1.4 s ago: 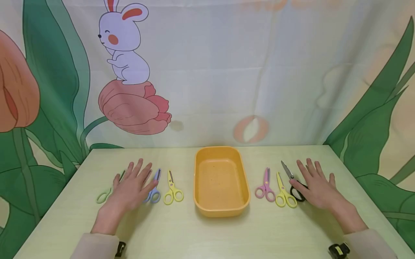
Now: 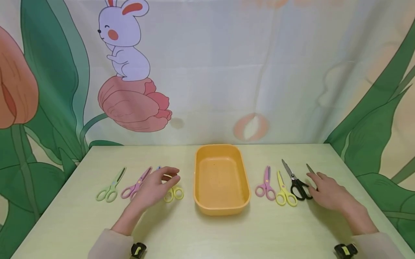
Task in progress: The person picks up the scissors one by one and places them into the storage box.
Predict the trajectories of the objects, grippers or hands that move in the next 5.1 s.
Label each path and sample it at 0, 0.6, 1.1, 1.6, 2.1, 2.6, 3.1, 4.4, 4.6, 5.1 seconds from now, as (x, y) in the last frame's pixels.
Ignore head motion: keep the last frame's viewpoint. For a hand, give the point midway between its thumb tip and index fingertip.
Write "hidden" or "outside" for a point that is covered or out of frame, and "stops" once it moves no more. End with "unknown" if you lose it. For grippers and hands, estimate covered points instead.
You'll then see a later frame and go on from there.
black-handled scissors: (313, 173) (313, 173) (318, 181) (319, 179) (315, 170) (278, 164) (238, 169) (215, 181) (213, 180) (211, 179)
left hand: (178, 169) (188, 174) (192, 175) stops
right hand: (293, 174) (297, 181) (300, 184) (300, 184) (292, 173) (258, 170) (224, 175) (203, 187) stops

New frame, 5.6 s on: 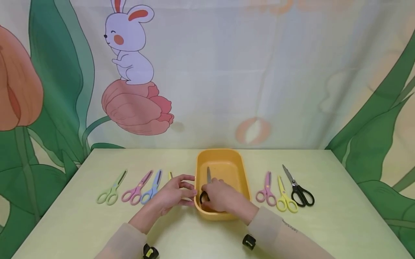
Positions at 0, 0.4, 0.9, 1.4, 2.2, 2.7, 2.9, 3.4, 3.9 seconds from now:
right hand: (200, 192) (203, 181) (223, 170) (248, 167) (283, 185) (284, 190) stops

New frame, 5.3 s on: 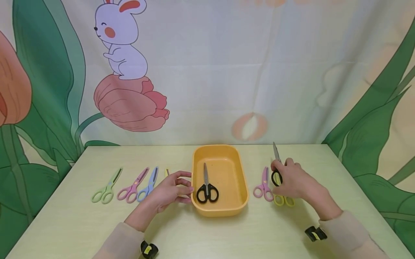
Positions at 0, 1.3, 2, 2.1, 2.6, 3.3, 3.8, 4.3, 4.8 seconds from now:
black-handled scissors: (279, 163) (232, 161) (224, 170) (224, 171) (225, 177) (227, 179) (227, 182) stops
right hand: (260, 175) (221, 175) (212, 182) (212, 183) (215, 188) (217, 188) (215, 177) (221, 166) (242, 162)

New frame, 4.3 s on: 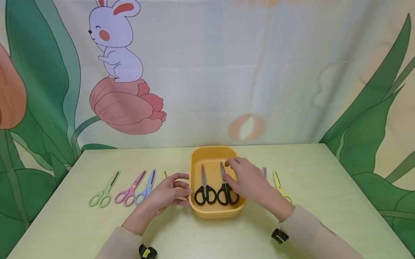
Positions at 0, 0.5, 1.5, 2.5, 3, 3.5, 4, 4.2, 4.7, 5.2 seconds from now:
yellow craft scissors: (279, 189) (279, 189) (279, 189) (279, 187) (279, 184) (273, 177) (265, 171) (262, 169) (252, 166) (235, 163)
right hand: (219, 167) (240, 163) (258, 188) (264, 194) (263, 192) (256, 185) (248, 179) (247, 178) (240, 175) (224, 176)

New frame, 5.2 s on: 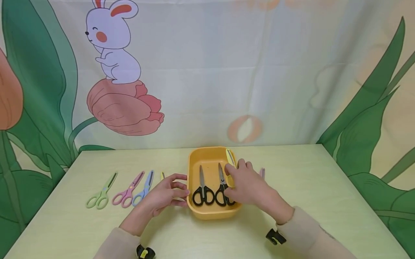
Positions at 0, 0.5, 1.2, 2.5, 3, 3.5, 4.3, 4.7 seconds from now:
yellow craft scissors: (232, 165) (222, 170) (220, 182) (222, 187) stops
right hand: (222, 177) (212, 181) (209, 188) (212, 178) (224, 169) (237, 168) (242, 186) (245, 184)

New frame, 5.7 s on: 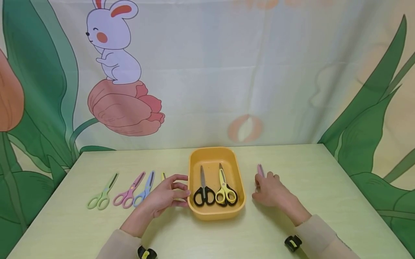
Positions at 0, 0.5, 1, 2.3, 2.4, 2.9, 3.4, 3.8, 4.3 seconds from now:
pink craft scissors: (262, 177) (259, 169) (254, 166) (223, 170) (223, 172) (223, 179) (224, 180) (225, 185) (225, 185)
right hand: (247, 185) (245, 179) (241, 176) (214, 183) (213, 184) (214, 189) (213, 190) (218, 173) (232, 161)

